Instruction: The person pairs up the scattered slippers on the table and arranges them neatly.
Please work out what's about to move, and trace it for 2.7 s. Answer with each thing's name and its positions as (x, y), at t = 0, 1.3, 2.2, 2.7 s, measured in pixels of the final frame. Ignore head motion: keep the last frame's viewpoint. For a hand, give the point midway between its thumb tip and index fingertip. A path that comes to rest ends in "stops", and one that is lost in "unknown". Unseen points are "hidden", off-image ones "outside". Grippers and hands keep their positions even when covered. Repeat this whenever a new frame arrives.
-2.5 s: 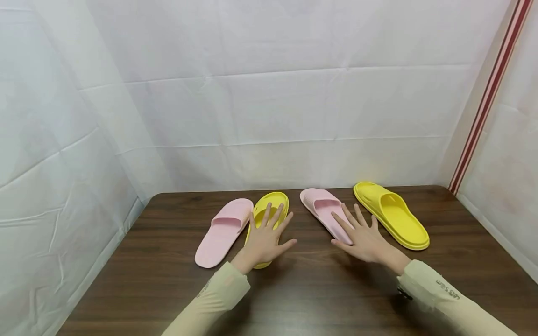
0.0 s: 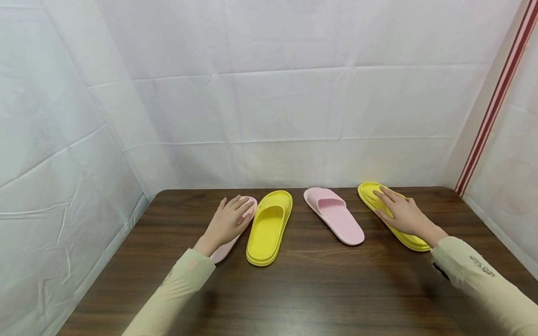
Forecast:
left hand: (248, 207) (246, 209) (272, 210) (273, 211)

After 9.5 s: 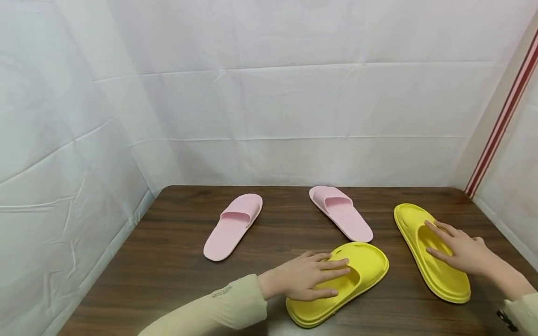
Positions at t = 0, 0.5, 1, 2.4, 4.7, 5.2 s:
yellow slipper: (339, 282) (358, 282) (367, 279) (397, 263) (405, 259) (408, 255)
yellow slipper: (431, 251) (436, 254) (441, 257) (454, 266) hidden hidden
left hand: (336, 276) (358, 278) (368, 274) (406, 260) (391, 294) (400, 289)
right hand: (411, 231) (415, 235) (422, 237) (436, 244) unknown

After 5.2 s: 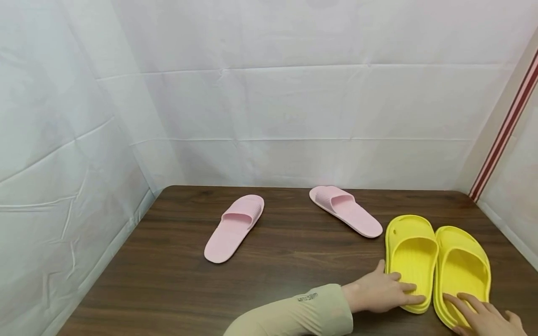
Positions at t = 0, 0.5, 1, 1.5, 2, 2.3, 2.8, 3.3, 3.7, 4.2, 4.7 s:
yellow slipper: (411, 260) (412, 254) (406, 244) (401, 238) (393, 230) (390, 228) (388, 226) stops
yellow slipper: hidden (460, 268) (452, 256) (442, 243) (432, 233) (428, 230) (426, 228) stops
left hand: (402, 294) (407, 287) (407, 276) (400, 270) (391, 261) (390, 258) (388, 256) (388, 254) unknown

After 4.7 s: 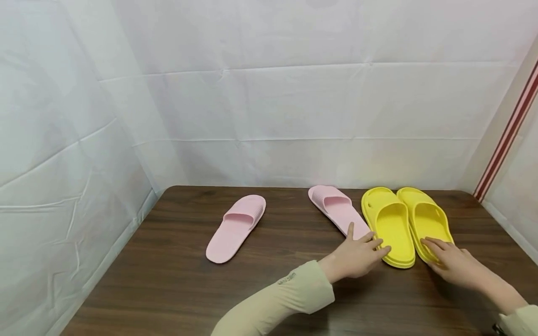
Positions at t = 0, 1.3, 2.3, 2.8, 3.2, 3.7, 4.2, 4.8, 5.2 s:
left hand: (374, 251) (288, 242) (233, 234) (224, 242) (225, 246) (225, 247) (221, 248) (224, 246) (228, 245)
right hand: (411, 249) (372, 241) (353, 232) (350, 233) (348, 232) (346, 232) (349, 230) (345, 232) (344, 234)

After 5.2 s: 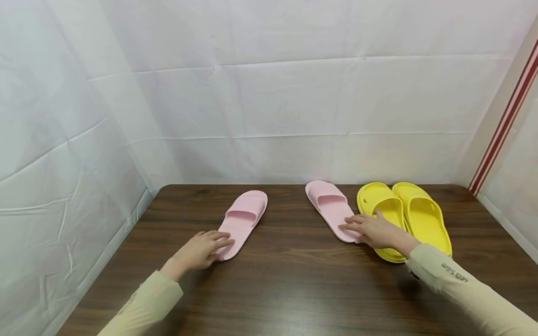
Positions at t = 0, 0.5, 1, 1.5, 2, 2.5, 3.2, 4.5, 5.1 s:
pink slipper: (240, 223) (244, 222) (251, 220) (267, 219) (276, 218) (281, 216) (281, 216) (292, 217) (299, 218)
left hand: (223, 244) (229, 243) (239, 242) (255, 240) (262, 239) (267, 238) (263, 235) (282, 240) (292, 242)
right hand: (340, 230) (339, 230) (337, 232) (334, 235) (331, 236) (331, 239) (333, 238) (332, 243) (331, 243)

